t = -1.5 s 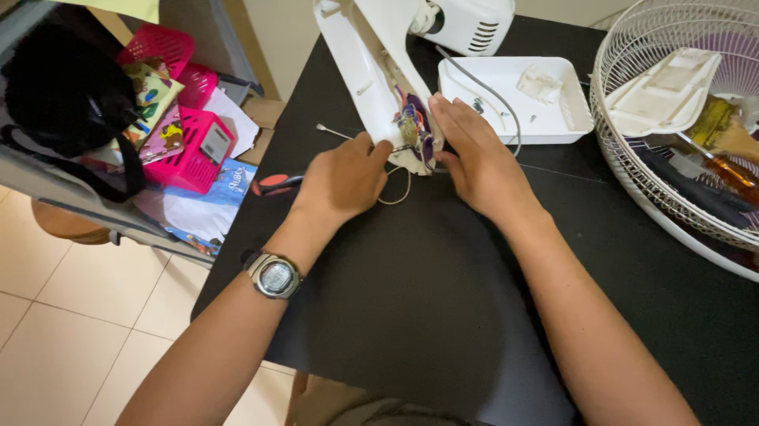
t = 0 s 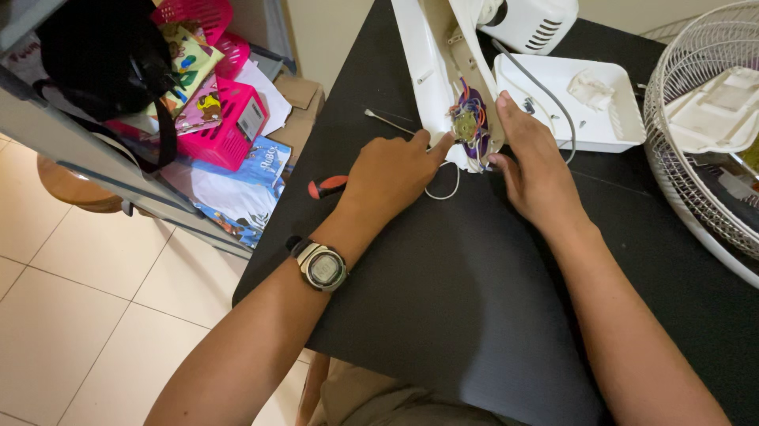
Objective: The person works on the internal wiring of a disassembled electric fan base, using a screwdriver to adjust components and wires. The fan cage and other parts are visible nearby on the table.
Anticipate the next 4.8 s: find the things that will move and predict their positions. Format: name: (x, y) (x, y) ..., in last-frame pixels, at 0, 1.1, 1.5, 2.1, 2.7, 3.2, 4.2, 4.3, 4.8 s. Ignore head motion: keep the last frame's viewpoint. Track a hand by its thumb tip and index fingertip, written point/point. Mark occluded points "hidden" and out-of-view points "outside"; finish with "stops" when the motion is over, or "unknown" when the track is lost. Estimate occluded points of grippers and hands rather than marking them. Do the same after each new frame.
white fan base with motor and wiring: (451, 77) (451, 69) (442, 69) (439, 65) (454, 70) (460, 68) (470, 54) (471, 57) (467, 62)
red and black screwdriver: (344, 183) (377, 178) (366, 182) (338, 190) (331, 198) (349, 183) stops
left hand: (429, 158)/(446, 132) (447, 172)/(442, 170) (441, 163)/(445, 145) (414, 162)/(423, 136) (409, 167)/(408, 156) (444, 162)/(428, 131) (472, 138)/(442, 116) (473, 138)/(444, 116) (482, 131)/(455, 107)
right hand: (489, 162)/(500, 100) (488, 160)/(497, 98) (485, 158)/(500, 102) (480, 152)/(488, 117) (498, 154)/(500, 118) (510, 154)/(509, 118) (520, 144)/(520, 108) (520, 142)/(523, 108) (522, 151)/(523, 110)

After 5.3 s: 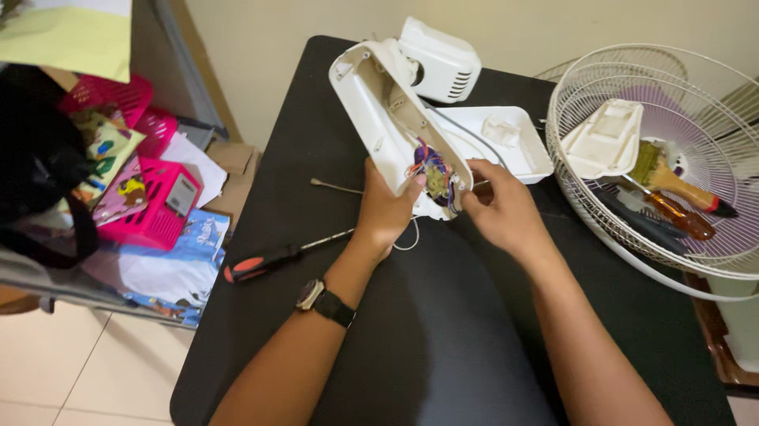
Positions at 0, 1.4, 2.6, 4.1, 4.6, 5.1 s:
white fan base with motor and wiring: (400, 124) (441, 141) (441, 139) (440, 136) (436, 132) (430, 136)
left hand: (424, 178)/(393, 148) (459, 203)/(461, 186) (469, 187)/(465, 174) (459, 218)/(462, 177) (475, 197)/(463, 168) (460, 187)/(453, 172)
right hand: (465, 195)/(461, 169) (509, 199)/(507, 167) (500, 201)/(494, 186) (507, 190)/(502, 180) (501, 194)/(495, 181) (496, 199)/(495, 182)

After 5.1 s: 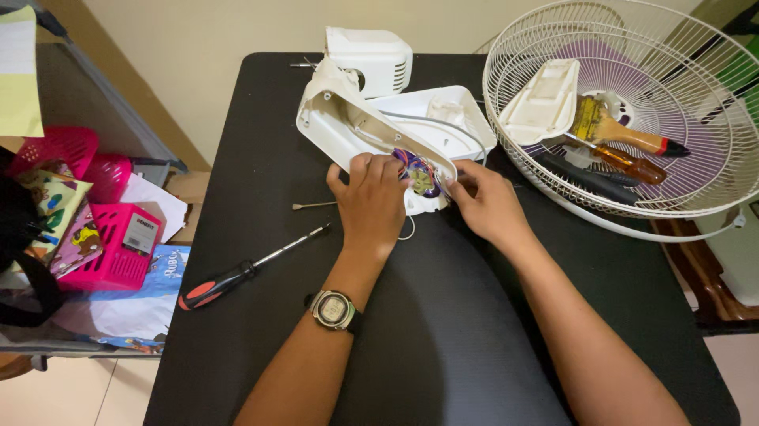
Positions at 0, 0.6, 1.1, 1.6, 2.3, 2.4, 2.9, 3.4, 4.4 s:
white fan base with motor and wiring: (370, 133) (371, 139) (340, 132) (337, 131) (328, 146) (330, 150) (312, 115) stops
left hand: (410, 179)/(400, 165) (408, 183)/(398, 165) (377, 181)/(373, 165) (371, 186)/(368, 165) (322, 174)/(261, 132) (317, 175)/(252, 139) (284, 141)/(253, 108) (285, 145)/(254, 113) (287, 143)/(259, 114)
right hand: (449, 184)/(446, 166) (443, 187)/(442, 175) (425, 199)/(421, 187) (420, 184)/(406, 174) (397, 186)/(380, 176) (396, 185)/(380, 176) (379, 164)/(366, 153) (376, 170)/(360, 156) (378, 182)/(363, 156)

